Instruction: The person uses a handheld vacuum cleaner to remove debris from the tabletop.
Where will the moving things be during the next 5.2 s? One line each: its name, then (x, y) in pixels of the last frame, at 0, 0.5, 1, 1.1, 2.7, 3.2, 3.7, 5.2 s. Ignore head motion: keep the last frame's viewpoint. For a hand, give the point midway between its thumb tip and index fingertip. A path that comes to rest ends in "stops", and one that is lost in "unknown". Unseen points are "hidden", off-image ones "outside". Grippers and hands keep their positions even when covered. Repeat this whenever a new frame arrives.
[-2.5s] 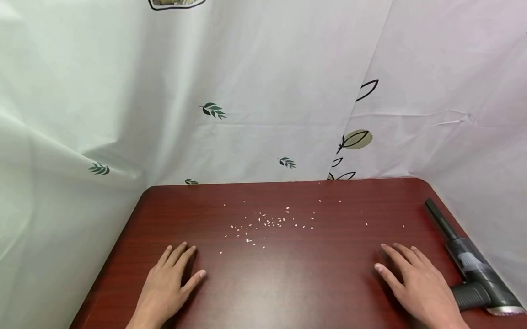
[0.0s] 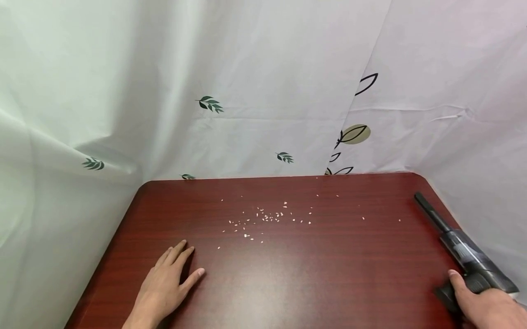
black handheld vacuum cleaner: hidden hidden hidden (462, 249) (426, 244) (372, 254) hidden (270, 285)
left hand: (197, 262) (197, 262) (197, 261) (197, 261) (204, 254) (248, 258) (268, 267) (242, 264)

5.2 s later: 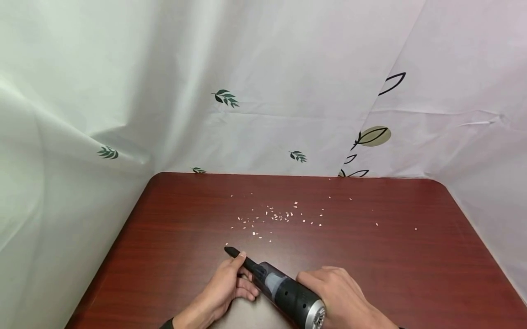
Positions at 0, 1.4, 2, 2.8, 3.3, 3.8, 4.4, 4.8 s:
black handheld vacuum cleaner: (278, 288) (274, 272) (281, 272) (289, 279) (295, 280) (303, 285) (311, 287) (310, 283)
left hand: (250, 264) (249, 248) (256, 247) (265, 251) unknown
right hand: (306, 308) (298, 292) (306, 292) (317, 302) (322, 307) (330, 319) (335, 319) (339, 315)

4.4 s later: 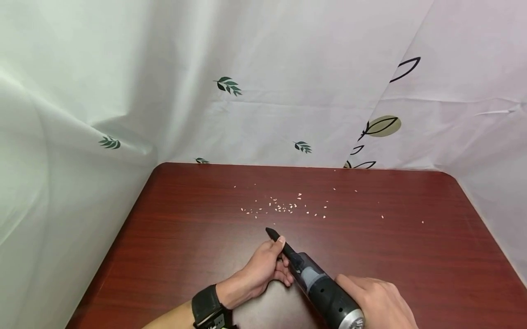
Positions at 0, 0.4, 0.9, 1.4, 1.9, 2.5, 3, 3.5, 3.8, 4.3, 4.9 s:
black handheld vacuum cleaner: (314, 281) (313, 276) (307, 271) (298, 264) (292, 261) (282, 256) (278, 252) (275, 248) (271, 241) (263, 229) (259, 222)
left hand: (288, 248) (289, 244) (283, 241) (275, 237) (269, 235) (260, 232) (256, 230) (253, 225) (252, 218) (247, 207) (246, 198)
right hand: (338, 313) (343, 310) (339, 300) (327, 289) (321, 285) (310, 278) (306, 273) (301, 268) (295, 260) (286, 247) (281, 239)

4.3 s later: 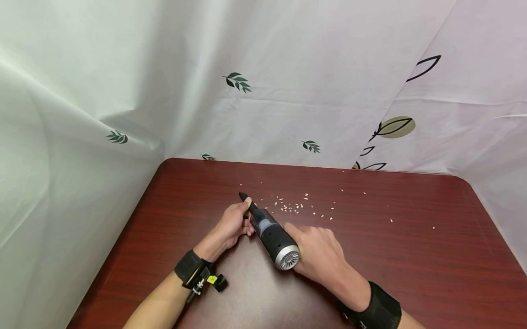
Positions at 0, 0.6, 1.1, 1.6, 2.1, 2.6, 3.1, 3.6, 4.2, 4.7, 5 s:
black handheld vacuum cleaner: (268, 229) (265, 222) (277, 222) (285, 221) (284, 226) (279, 235) (282, 246) (277, 255) (291, 262) (294, 260) (296, 261)
left hand: (253, 206) (252, 197) (262, 199) (270, 199) (269, 203) (264, 210) (266, 218) (262, 226) (274, 230) (278, 227) (281, 229)
right hand: (292, 249) (287, 240) (298, 242) (306, 242) (306, 249) (304, 258) (307, 271) (304, 281) (318, 291) (322, 290) (325, 293)

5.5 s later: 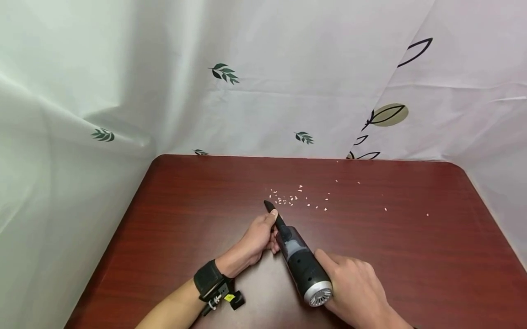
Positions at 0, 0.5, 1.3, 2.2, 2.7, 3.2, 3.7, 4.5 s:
black handheld vacuum cleaner: (296, 250) (294, 246) (292, 237) (292, 237) (293, 243) (292, 246) (292, 249) (295, 251)
left hand: (281, 219) (281, 214) (278, 208) (280, 207) (281, 210) (283, 212) (284, 215) (287, 216)
right hand: (326, 280) (324, 275) (321, 264) (321, 265) (320, 270) (319, 276) (319, 279) (321, 283)

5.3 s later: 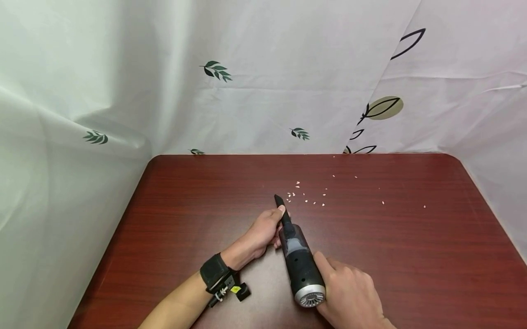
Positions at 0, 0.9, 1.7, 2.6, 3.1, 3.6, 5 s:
black handheld vacuum cleaner: (296, 249) (304, 248) (308, 243) (313, 233) (315, 235) (315, 243) (348, 266)
left hand: (288, 213) (297, 214) (302, 210) (304, 203) (305, 206) (308, 212) (333, 228)
right hand: (323, 282) (331, 282) (335, 279) (342, 264) (342, 268) (343, 279) (368, 315)

